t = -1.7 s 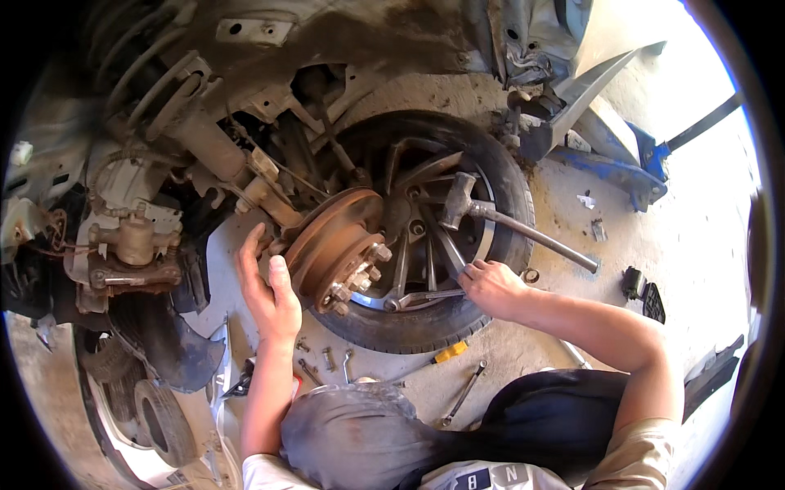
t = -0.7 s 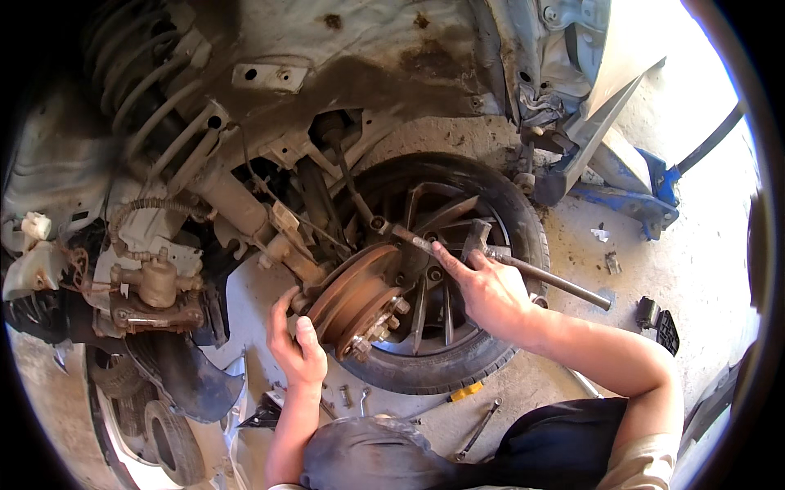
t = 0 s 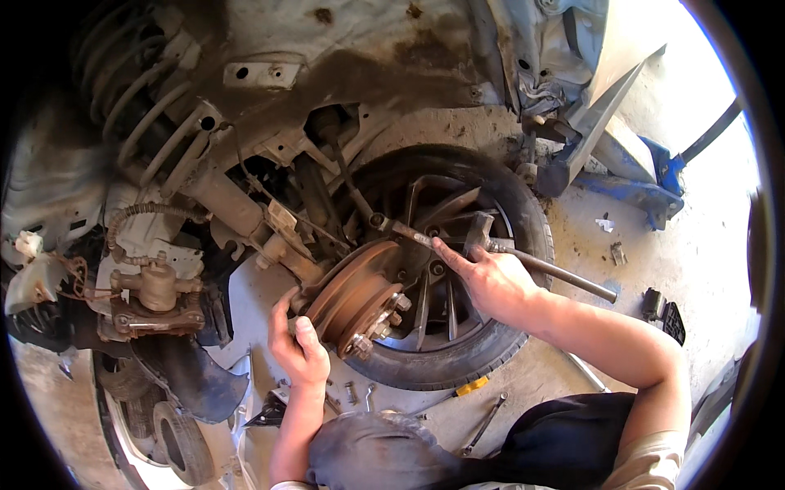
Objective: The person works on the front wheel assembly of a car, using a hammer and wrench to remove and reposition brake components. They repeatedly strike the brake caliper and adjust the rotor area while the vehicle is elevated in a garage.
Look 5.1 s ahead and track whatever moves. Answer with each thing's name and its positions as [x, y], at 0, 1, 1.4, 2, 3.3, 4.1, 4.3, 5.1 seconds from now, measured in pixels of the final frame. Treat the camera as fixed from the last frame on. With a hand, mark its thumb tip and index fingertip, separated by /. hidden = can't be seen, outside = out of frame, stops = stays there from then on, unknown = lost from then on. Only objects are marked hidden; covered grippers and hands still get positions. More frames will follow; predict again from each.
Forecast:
long offset ring wrench: [448, 251] [452, 249] [452, 254] [448, 263] [454, 276] [449, 275] [446, 273] [444, 271]
metal-handled sledge hammer: [531, 261] [531, 261] [531, 261] [530, 263] [535, 476] outside [496, 488] outside
left hand: [299, 318]/[293, 292] [327, 316]/[296, 288] [491, 289]/[488, 255] [484, 293]/[459, 275] [482, 297]/[457, 286] [467, 289]/[449, 277] [466, 288]/[447, 279] [461, 286]/[447, 272]
right hand: [470, 280]/[439, 243] [489, 276]/[471, 235] [510, 291]/[511, 245] [520, 270]/[528, 252] [561, 457]/[542, 460] [533, 471]/[518, 471] [522, 469]/[506, 471] [528, 470]/[518, 473]

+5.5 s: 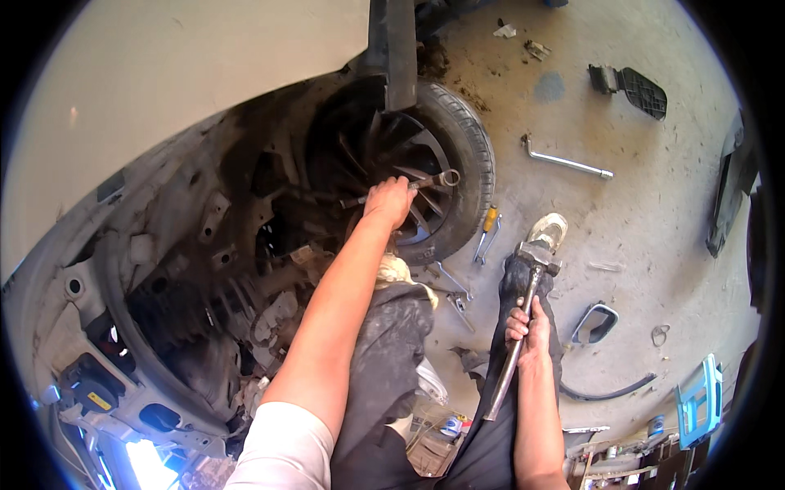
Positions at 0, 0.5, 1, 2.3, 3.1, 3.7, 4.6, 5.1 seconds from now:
long offset ring wrench: [400, 189] [402, 189] [403, 189] [407, 195] [404, 195] [402, 190] [390, 157] [384, 151]
metal-handled sledge hammer: [522, 318] [518, 310] [525, 314] [480, 307] [439, 260] [440, 243] [502, 257] [502, 307]
left hand: [413, 192]/[402, 188] [419, 194]/[407, 188] [419, 191]/[408, 187] [435, 194]/[419, 192] [423, 195]/[414, 194] [422, 187]/[414, 187] [404, 153]/[394, 162] [403, 142]/[392, 154]
right hand: [536, 294]/[523, 301] [532, 289]/[519, 297] [538, 295]/[526, 302] [501, 287]/[486, 294] [466, 239]/[451, 242] [477, 222]/[455, 231] [533, 243]/[509, 248] [522, 289]/[506, 296]

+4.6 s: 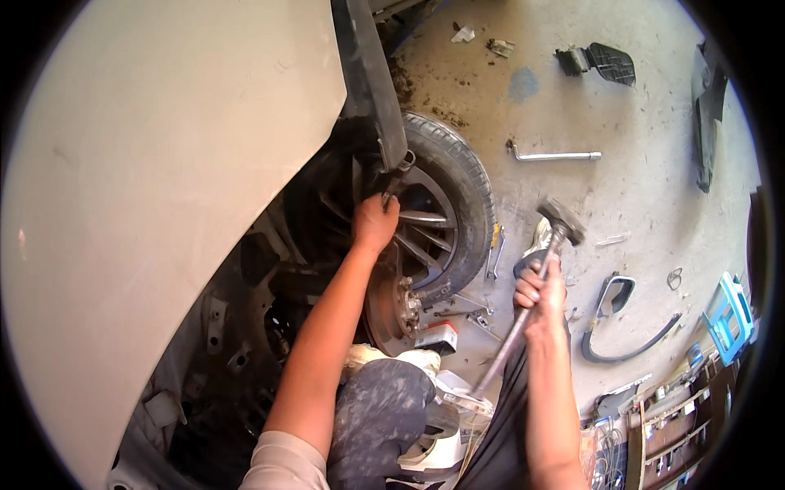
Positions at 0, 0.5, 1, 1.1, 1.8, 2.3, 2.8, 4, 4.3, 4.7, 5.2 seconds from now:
long offset ring wrench: [381, 205] [373, 199] [396, 245] [414, 275] [499, 299] [497, 233] [419, 260] [390, 225] [388, 225] [348, 209] [394, 240]
metal-handled sledge hammer: [535, 284] [537, 324] [564, 296] [571, 287] [566, 140] [525, 182] hidden [520, 191] stops
left hand: [396, 197]/[387, 208] [392, 185]/[381, 199] [432, 249]/[411, 245] [453, 276]/[436, 272] [523, 299]/[513, 296] [515, 219]/[509, 207] [482, 275]/[476, 271] [309, 360]/[294, 381] stops
right hand: [556, 256]/[535, 269] [549, 296]/[537, 309] [572, 266]/[561, 281] [577, 257]/[567, 272] [573, 151]/[579, 144] [506, 161]/[503, 156] [383, 257]/[398, 248] [360, 241]/[374, 234] [357, 241]/[368, 230] [329, 232]/[348, 208] [347, 249]/[376, 244]

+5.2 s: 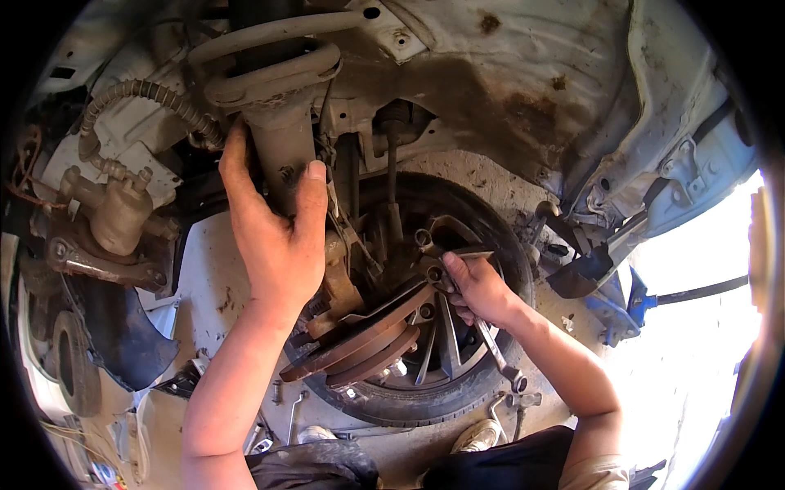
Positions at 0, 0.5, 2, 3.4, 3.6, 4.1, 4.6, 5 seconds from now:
long offset ring wrench: [475, 314] [463, 328] [472, 312] [472, 222] [476, 223] [471, 293] [465, 322] [479, 254]
right hand: [447, 255]/[449, 292] [436, 266]/[440, 299] [438, 261]/[450, 284] [432, 218]/[448, 226] [437, 223]/[451, 229] [445, 249]/[450, 266] [428, 257]/[439, 295] [436, 243]/[453, 255]

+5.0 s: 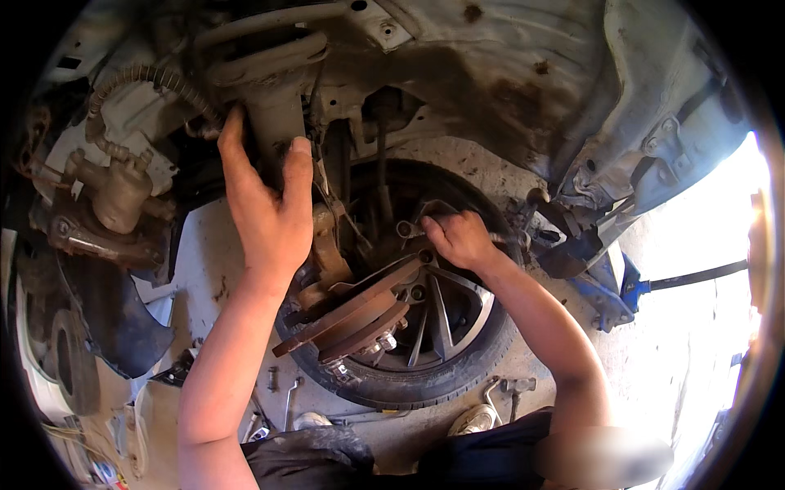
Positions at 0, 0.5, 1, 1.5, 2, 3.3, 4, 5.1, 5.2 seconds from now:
long offset ring wrench: [466, 235] [460, 283] [465, 239] [464, 269] [457, 249] [463, 218] [456, 262] [458, 286] [455, 287]
right hand: [424, 224]/[441, 237] [420, 233]/[434, 267] [421, 223]/[440, 241] [425, 229]/[438, 261] [418, 225]/[435, 248] [431, 200]/[443, 223] [406, 223]/[420, 239] [415, 237]/[427, 264] [409, 238]/[417, 265]

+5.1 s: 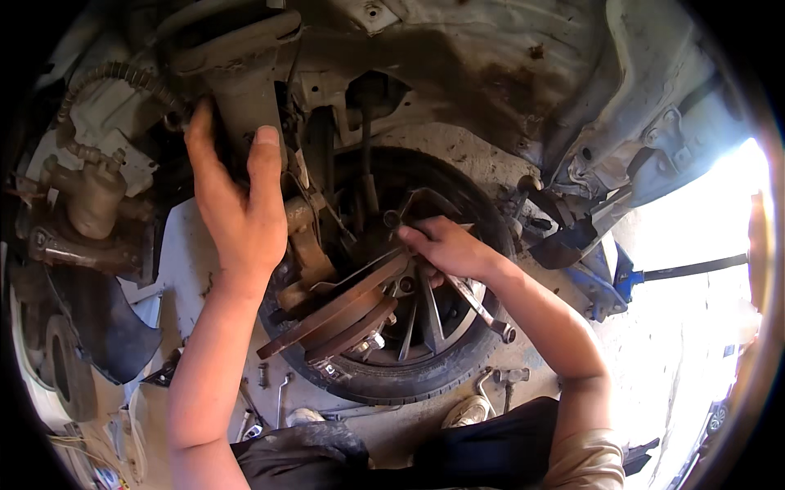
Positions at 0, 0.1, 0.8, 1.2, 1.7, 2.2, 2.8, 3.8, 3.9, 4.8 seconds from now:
long offset ring wrench: [450, 278] [447, 280] [449, 290] [442, 269] [455, 208] [452, 278] [450, 257] [452, 236] [449, 274] [444, 294]
left hand: [262, 135]/[220, 97] [263, 135]/[216, 99] [244, 137]/[206, 106] [240, 141]/[202, 108] [249, 135]/[199, 103] [260, 132]/[217, 99] [269, 131]/[216, 97] [261, 132]/[216, 97] [261, 132]/[214, 97] [268, 129]/[218, 94]
right hand: [405, 228]/[418, 255] [398, 229]/[407, 257] [389, 226]/[392, 248] [385, 220]/[396, 232] [403, 196]/[416, 204] [402, 227]/[411, 250] [400, 230]/[405, 226] [412, 193]/[416, 212] [412, 212]/[409, 220] [394, 226]/[397, 250]

